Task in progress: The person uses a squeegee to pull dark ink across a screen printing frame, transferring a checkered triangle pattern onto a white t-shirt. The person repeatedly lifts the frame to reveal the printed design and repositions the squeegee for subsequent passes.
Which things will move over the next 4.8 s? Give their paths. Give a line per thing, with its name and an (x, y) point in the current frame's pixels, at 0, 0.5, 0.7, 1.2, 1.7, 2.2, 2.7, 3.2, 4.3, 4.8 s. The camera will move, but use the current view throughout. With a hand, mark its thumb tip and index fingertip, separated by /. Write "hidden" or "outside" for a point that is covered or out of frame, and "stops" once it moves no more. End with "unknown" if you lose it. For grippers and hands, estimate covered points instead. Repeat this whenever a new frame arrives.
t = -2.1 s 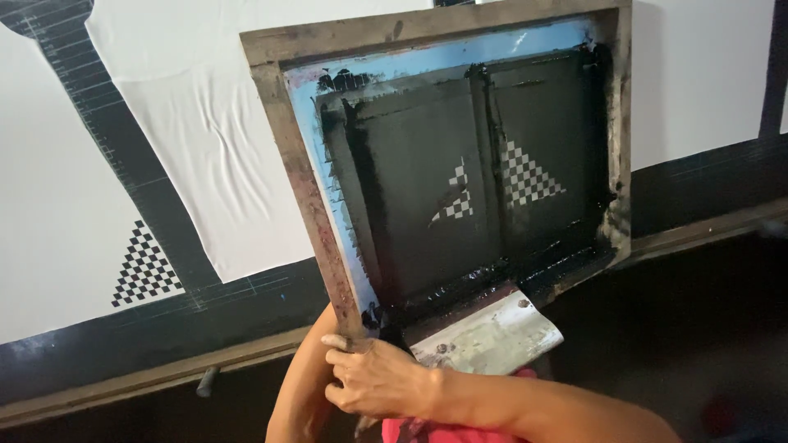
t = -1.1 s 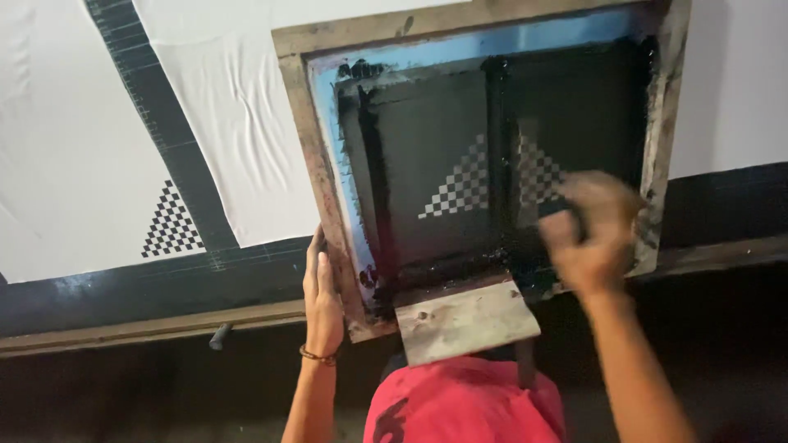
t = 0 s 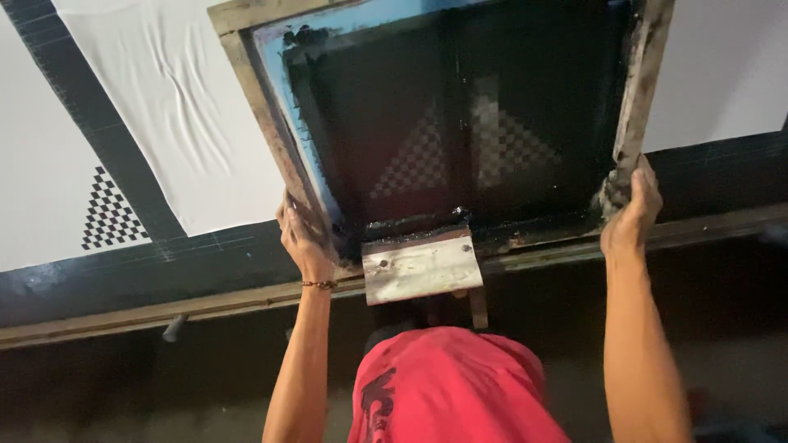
metal-handled squeegee: (421, 267) (417, 265) (416, 265) (417, 261) (418, 268) (399, 243) (400, 220) (423, 224) (395, 158) (389, 154)
left hand: (288, 210)/(284, 187) (287, 206)/(286, 186) (285, 207)/(287, 187) (284, 206)/(286, 187) (330, 254)/(311, 237) (366, 264)/(353, 255) (364, 238)/(347, 231) (387, 241)/(372, 231) (343, 177)/(336, 166) (333, 178)/(338, 169)
right hand: (638, 172)/(636, 152) (628, 166)/(633, 156) (641, 154)/(635, 141) (643, 151)/(639, 137) (516, 236)/(540, 199) (434, 254)/(452, 234) (435, 220)/(461, 206) (455, 222)/(481, 209) (434, 155)/(461, 146) (456, 144)/(454, 149)

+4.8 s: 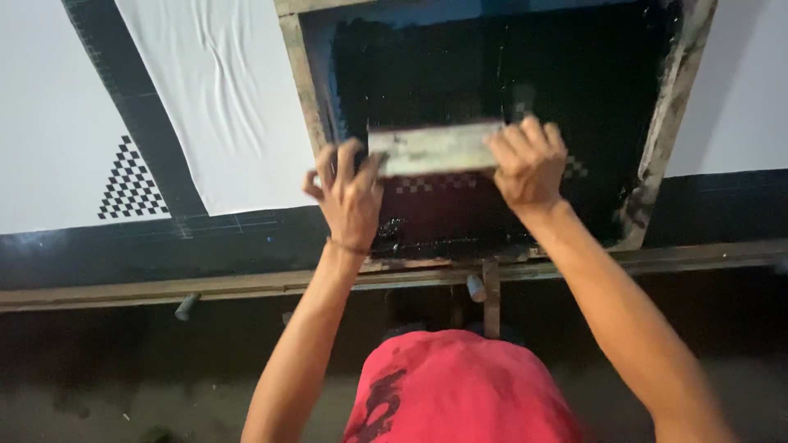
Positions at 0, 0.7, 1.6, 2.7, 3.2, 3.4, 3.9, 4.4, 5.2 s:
metal-handled squeegee: (436, 149) (437, 121) (434, 128) (431, 78) (439, 190) (441, 230) (442, 254) (448, 263) (453, 269)
left hand: (373, 168)/(381, 160) (373, 146)/(378, 141) (367, 150)/(376, 146) (364, 105)/(373, 91) (386, 200)/(390, 203) (388, 240)/(395, 239) (393, 268)/(395, 265) (398, 282)/(385, 254) (336, 220)/(327, 208)
right hand: (500, 146)/(498, 151) (511, 116)/(504, 117) (504, 122)/(503, 130) (501, 61)/(500, 67) (501, 191)/(493, 188) (498, 235)/(488, 227) (498, 260)/(489, 252) (501, 269)/(514, 249) (694, 193)/(673, 173)

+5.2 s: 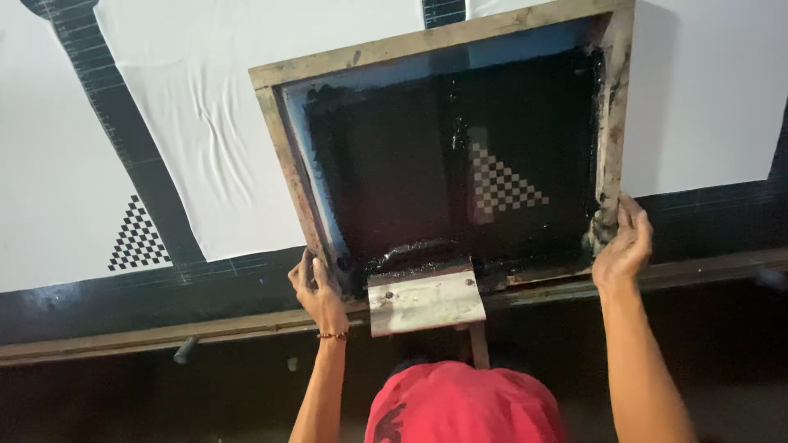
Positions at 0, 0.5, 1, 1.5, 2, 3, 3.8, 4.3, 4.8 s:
wooden screen printing frame: (453, 160) (446, 149) (462, 131) (457, 146) (453, 149) stops
left hand: (314, 261)/(308, 250) (301, 263)/(293, 248) (293, 261)/(290, 239) (304, 258)/(298, 242) (304, 251)/(295, 237) (298, 254)/(296, 238) (297, 256)/(295, 240) (297, 251)/(293, 234) (298, 246)/(294, 234)
right hand: (643, 214)/(624, 197) (653, 207)/(627, 196) (699, 212)/(661, 199) (663, 211)/(624, 204) (656, 210)/(626, 202) (666, 216)/(630, 206) (655, 211)/(631, 205) (657, 206)/(632, 199) (665, 184)/(635, 177)

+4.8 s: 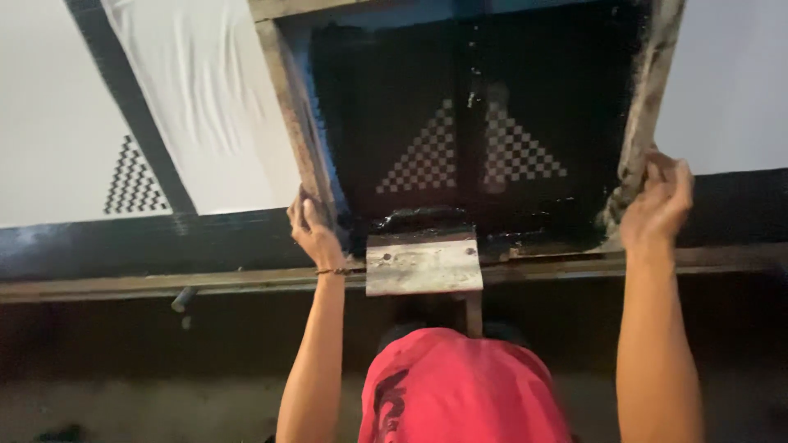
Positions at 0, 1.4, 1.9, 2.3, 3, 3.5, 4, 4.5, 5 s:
left hand: (306, 202)/(303, 190) (316, 216)/(301, 198) (316, 217)/(302, 199) (317, 218)/(303, 200) (315, 218)/(303, 201) (315, 219)/(302, 200) (305, 198)/(301, 185) stops
right hand: (684, 165)/(653, 156) (642, 189)/(635, 193) (640, 189)/(635, 196) (639, 189)/(632, 197) (639, 192)/(632, 196) (641, 192)/(635, 189) (667, 170)/(646, 163) (675, 172)/(644, 160) (667, 171)/(638, 162)

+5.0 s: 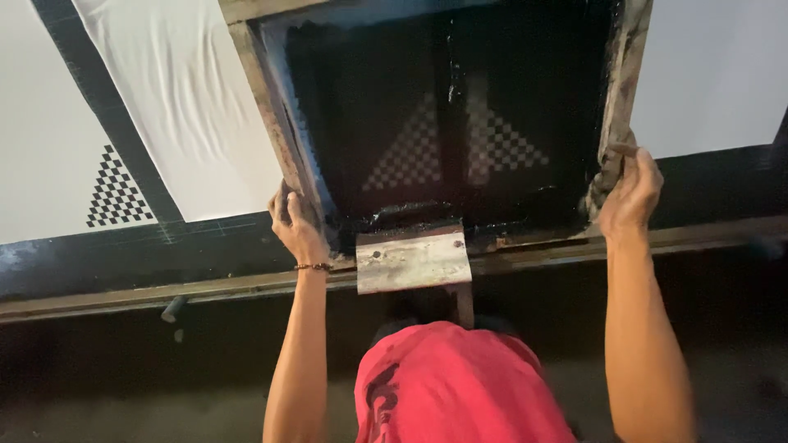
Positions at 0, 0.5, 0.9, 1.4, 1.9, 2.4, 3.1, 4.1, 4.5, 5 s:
metal-handled squeegee: (412, 261) (412, 259) (413, 258) (413, 257) (411, 262) (411, 256) (387, 213) (387, 224) (387, 164) (387, 167)
left hand: (291, 194)/(285, 180) (296, 201)/(289, 188) (295, 202)/(289, 188) (294, 202)/(291, 187) (314, 219)/(291, 206) (368, 286)/(367, 267) (339, 237)/(329, 222) (345, 239)/(335, 225) (337, 187)/(324, 171) (326, 190)/(337, 177)
right hand: (644, 153)/(616, 145) (648, 167)/(618, 157) (645, 168)/(617, 157) (644, 166)/(614, 158) (559, 194)/(577, 176) (448, 276)/(450, 253) (433, 208)/(437, 204) (405, 230)/(426, 214) (418, 176)/(443, 160) (449, 163)/(447, 164)

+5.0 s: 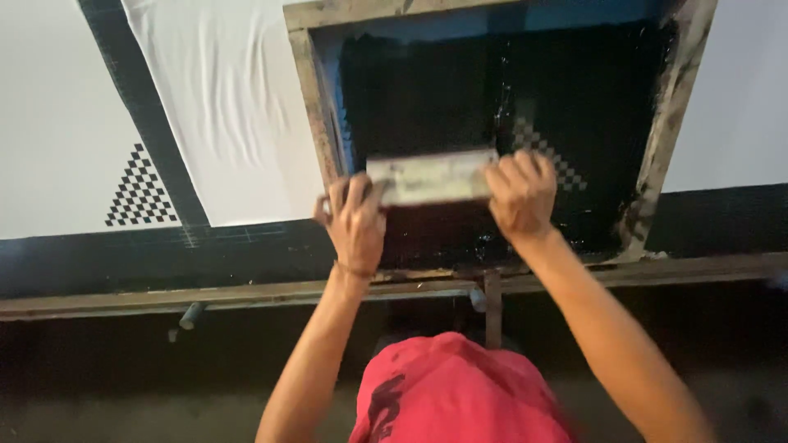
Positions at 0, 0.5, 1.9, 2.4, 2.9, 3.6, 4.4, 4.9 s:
metal-handled squeegee: (432, 177) (434, 205) (437, 121) (439, 245) (444, 86) (441, 246) (447, 270) (450, 277)
left hand: (371, 198)/(385, 186) (376, 226)/(385, 218) (369, 145)/(384, 133) (382, 253)/(396, 248) (365, 108)/(388, 87) (381, 257)/(400, 252) (398, 293)/(406, 276) (338, 241)/(327, 224)
right hand: (497, 177)/(494, 178) (495, 193)/(496, 199) (510, 109)/(506, 122) (498, 251)/(491, 243) (525, 73)/(510, 76) (502, 250)/(488, 241) (501, 277)/(498, 270) (624, 226)/(631, 212)

